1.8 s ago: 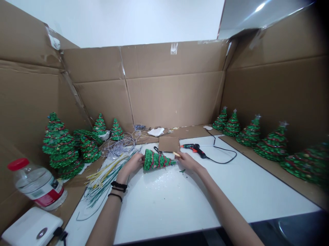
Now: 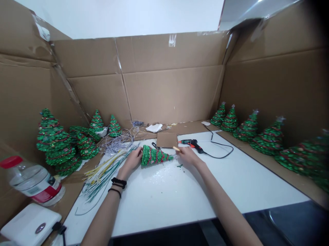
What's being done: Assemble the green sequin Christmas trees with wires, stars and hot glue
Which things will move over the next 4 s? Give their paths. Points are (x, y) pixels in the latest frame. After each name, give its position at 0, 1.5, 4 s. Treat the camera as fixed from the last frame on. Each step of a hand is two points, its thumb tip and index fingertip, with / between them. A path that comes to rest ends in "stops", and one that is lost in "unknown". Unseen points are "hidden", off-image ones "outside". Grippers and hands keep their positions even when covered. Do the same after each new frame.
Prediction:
wooden-handled awl: (175, 148) (176, 149) (195, 140)
right hand: (177, 151)/(177, 155) (175, 152)/(177, 156) (194, 142)/(194, 144)

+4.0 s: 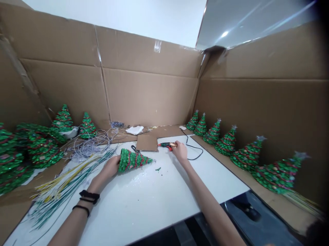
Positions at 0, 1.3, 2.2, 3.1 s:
hot glue gun: (170, 146) (162, 144) (156, 153) (157, 153)
wooden-handled awl: (173, 144) (170, 150) (166, 157) (166, 157)
left hand: (123, 164)/(126, 165) (124, 167)/(123, 170) (128, 169)/(127, 169) (128, 169)/(127, 169)
right hand: (172, 145)/(172, 147) (166, 150)/(167, 143) (164, 158)/(160, 151) (164, 158)/(160, 152)

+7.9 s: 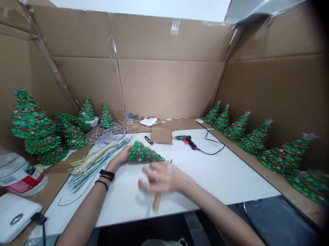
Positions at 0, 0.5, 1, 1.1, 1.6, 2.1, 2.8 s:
wooden-handled awl: (157, 200) (170, 155) (167, 154) stops
right hand: (150, 169)/(143, 167) (163, 158)/(158, 155) (164, 160)/(159, 157) (163, 160)/(159, 157) (163, 159)/(160, 155) (162, 159)/(160, 157) (161, 160)/(160, 158)

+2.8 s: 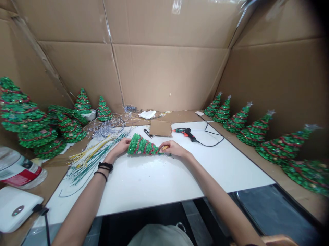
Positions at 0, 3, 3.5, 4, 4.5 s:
wooden-handled awl: (166, 147) (174, 134) (176, 136) (174, 135) (174, 132)
right hand: (160, 152)/(159, 151) (172, 131)/(174, 139) (169, 133)/(173, 138) (168, 134)/(174, 138) (174, 129)/(170, 136)

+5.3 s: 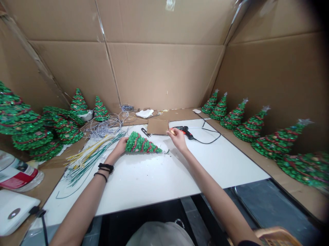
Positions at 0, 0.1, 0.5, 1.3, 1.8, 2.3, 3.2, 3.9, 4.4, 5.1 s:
wooden-handled awl: (172, 132) (174, 132) (175, 132) (179, 134) (187, 132) (188, 129) (176, 143) (173, 147) (172, 149) (167, 152)
right hand: (167, 131)/(172, 135) (167, 131)/(171, 136) (170, 128)/(170, 135) (177, 125)/(175, 129) (191, 120)/(187, 125) (186, 121)/(181, 120) (162, 138)/(167, 151) (161, 142)/(165, 152) (160, 142)/(164, 152) (159, 143)/(161, 152)

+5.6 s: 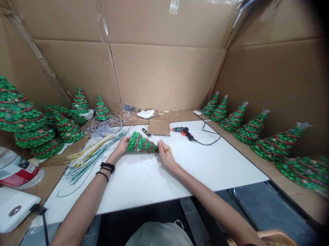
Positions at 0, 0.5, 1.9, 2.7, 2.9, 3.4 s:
wooden-handled awl: (167, 150) (181, 142) (159, 152) stops
right hand: (159, 142)/(161, 150) (174, 134)/(170, 135) (156, 159)/(159, 153) (154, 159)/(158, 153) (155, 159)/(158, 153) (158, 158)/(157, 150)

